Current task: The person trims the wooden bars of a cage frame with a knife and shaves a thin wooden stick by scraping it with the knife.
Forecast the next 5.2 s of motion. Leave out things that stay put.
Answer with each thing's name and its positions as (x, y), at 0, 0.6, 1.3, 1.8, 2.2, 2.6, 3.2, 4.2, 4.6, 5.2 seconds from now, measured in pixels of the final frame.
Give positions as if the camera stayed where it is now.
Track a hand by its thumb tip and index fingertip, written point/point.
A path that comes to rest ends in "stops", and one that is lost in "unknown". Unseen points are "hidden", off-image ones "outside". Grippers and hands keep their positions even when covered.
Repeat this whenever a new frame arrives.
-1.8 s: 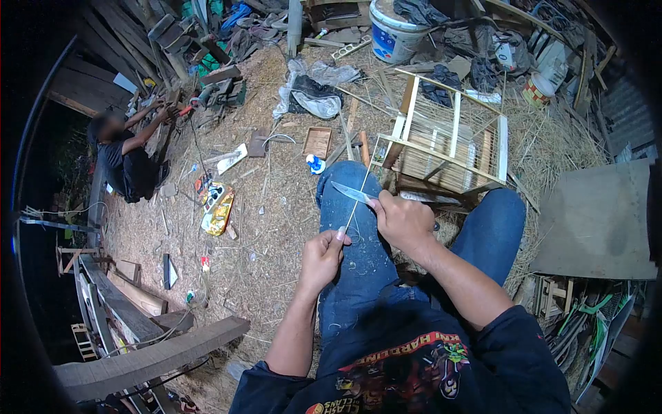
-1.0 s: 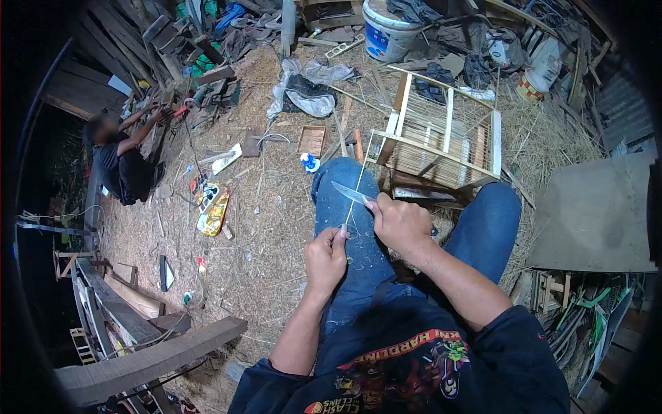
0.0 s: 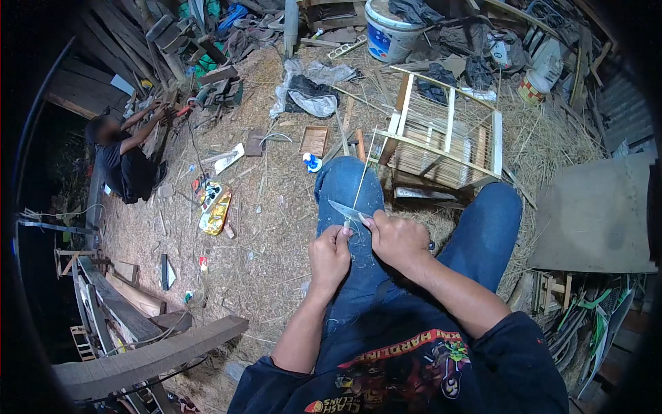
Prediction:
steel-bladed knife: (357, 215) (357, 223) (353, 228) (349, 255) (352, 255) (357, 203) (344, 213) (396, 210) (414, 227) (391, 194)
thin wooden stick: (358, 193) (360, 191) (359, 184) (356, 197) (327, 185) (288, 203) (295, 207) (311, 204) (333, 223) (343, 240)
left hand: (345, 228)/(347, 233) (344, 238)/(337, 238) (367, 173)/(355, 175) (367, 170)/(356, 173) (325, 144)/(322, 153) (272, 178)/(275, 182) (303, 210)/(303, 207) (315, 208)/(311, 192) (336, 224)/(337, 212) (343, 239)/(347, 243)
right hand: (368, 223)/(381, 228) (370, 229)/(382, 232) (365, 233)/(380, 236) (358, 256)/(373, 259) (364, 261)/(378, 261) (338, 227)/(350, 224) (326, 241)/(329, 244) (392, 209)/(403, 189) (408, 241)/(410, 230) (404, 206)/(407, 206)

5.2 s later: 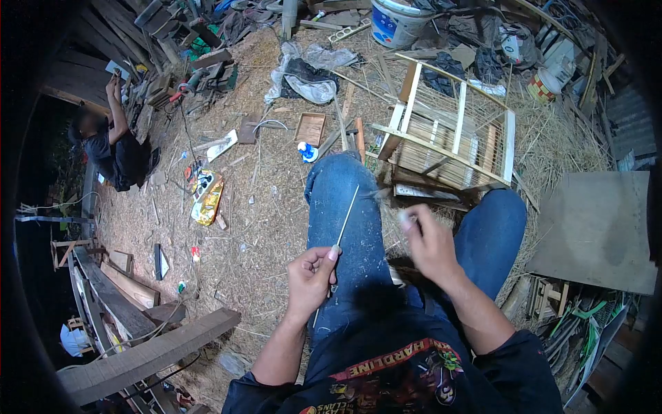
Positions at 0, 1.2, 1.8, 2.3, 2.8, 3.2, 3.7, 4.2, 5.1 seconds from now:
steel-bladed knife: (391, 204) (360, 216) (359, 218) (359, 213) (366, 203) (368, 199) (362, 213) (372, 199) (368, 210)
right hand: (405, 219)/(408, 217) (395, 230)/(366, 217) (393, 227)/(367, 218) (390, 226)/(366, 217) (397, 217)/(376, 205) (396, 218)/(374, 204) (392, 228)/(370, 212) (405, 218)/(383, 199) (397, 224)/(376, 208)

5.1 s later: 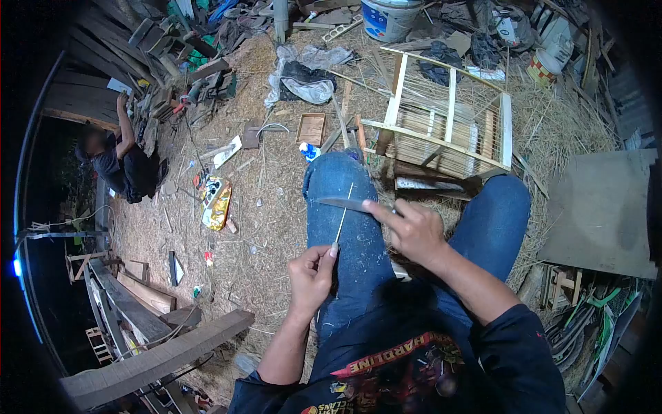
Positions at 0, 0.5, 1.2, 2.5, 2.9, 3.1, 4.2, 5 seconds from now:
steel-bladed knife: (359, 205) (377, 191) (349, 206) (360, 190) (357, 201) (357, 201) (352, 228) (367, 204)
thin wooden stick: (335, 247) (335, 242) (335, 240) (339, 217) (337, 229) (337, 230) (341, 224) (344, 221)
left hand: (333, 248)/(334, 251) (333, 245)/(336, 249) (335, 241)/(338, 249) (337, 217)/(341, 229) (332, 243)/(337, 254) (331, 241)/(336, 250) (338, 237)/(338, 244) (338, 239)/(338, 246)
right hand: (390, 218)/(366, 203) (390, 201)/(383, 186) (366, 208)/(375, 212) (376, 195)/(386, 200) (375, 205)/(384, 208) (377, 206)/(387, 209) (370, 232)/(378, 235) (383, 212)/(389, 214)

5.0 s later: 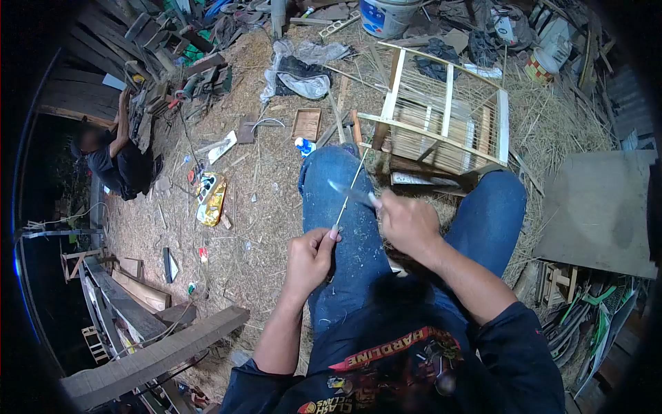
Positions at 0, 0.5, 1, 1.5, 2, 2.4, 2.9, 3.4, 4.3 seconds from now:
steel-bladed knife: (364, 198) (357, 191) (354, 198) (357, 197) (348, 211) (342, 220) (341, 220) (346, 212) (333, 239)
thin wooden stick: (340, 215) (339, 208) (339, 208) (340, 206) (340, 204) (339, 206) (339, 206) (340, 204) (346, 200)
left hand: (335, 233)/(335, 240) (333, 216)/(335, 225) (330, 233)/(333, 239) (328, 232)/(332, 239) (327, 233)/(333, 243) (323, 245)/(327, 247) (322, 245)/(327, 246) (320, 252)/(320, 255) (313, 250)/(320, 255)
right hand: (380, 206)/(386, 208) (371, 195)/(381, 199) (370, 207)/(380, 213) (369, 209)/(380, 216) (363, 217)/(373, 220) (358, 230)/(370, 235) (359, 232)/(368, 234) (362, 218)/(373, 222) (347, 244)/(360, 247)

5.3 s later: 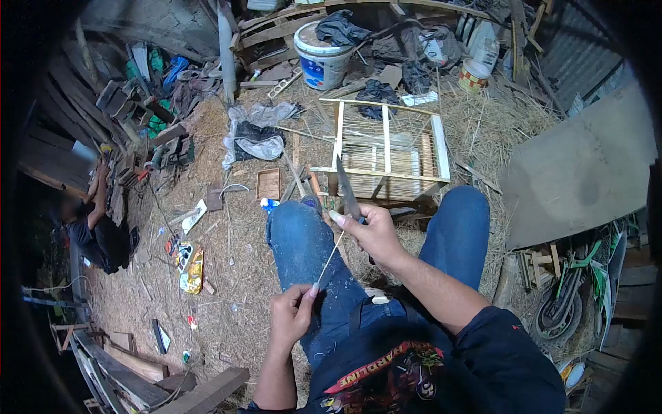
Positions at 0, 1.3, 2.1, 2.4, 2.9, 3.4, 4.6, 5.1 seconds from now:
steel-bladed knife: (350, 197) (308, 215) (307, 216) (311, 215) (311, 217) (306, 233) (313, 214) (314, 220)
thin wooden stick: (327, 264) (291, 273) (293, 267) stops
left hand: (313, 288)/(314, 292) (286, 285)/(294, 295) (292, 268)/(299, 273) (292, 269)/(297, 273) (291, 270)/(294, 269) (293, 266)/(297, 270) (285, 268)/(295, 276) (284, 268)/(295, 276)
right hand: (337, 218)/(341, 227) (317, 217)/(327, 221) (320, 217)/(333, 221) (322, 218)/(328, 210) (322, 219)/(332, 221) (321, 236)/(331, 237) (324, 219)/(334, 223) (326, 225)/(333, 229)

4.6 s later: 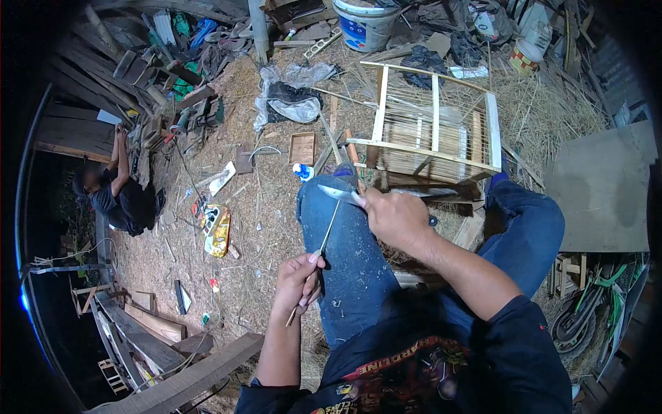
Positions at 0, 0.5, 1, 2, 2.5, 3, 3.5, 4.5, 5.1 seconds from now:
steel-bladed knife: (350, 197) (350, 202) (336, 230) (345, 206) (345, 205) (355, 197) (346, 212) (340, 230) (337, 241)
left hand: (313, 255)/(323, 265) (312, 255)/(323, 264) (316, 250)/(326, 260) (322, 252)/(328, 259) (324, 252)/(327, 255) (324, 253)/(328, 258) (327, 252)/(332, 259) (327, 246)/(337, 257) (327, 255)/(335, 266)
right hand: (362, 203)/(373, 208) (363, 210)/(371, 214) (355, 235)/(360, 235) (363, 203)/(373, 207) (364, 204)/(372, 208) (367, 203)/(371, 201) (364, 214)/(368, 212) (359, 236)/(367, 235) (358, 245)/(366, 246)

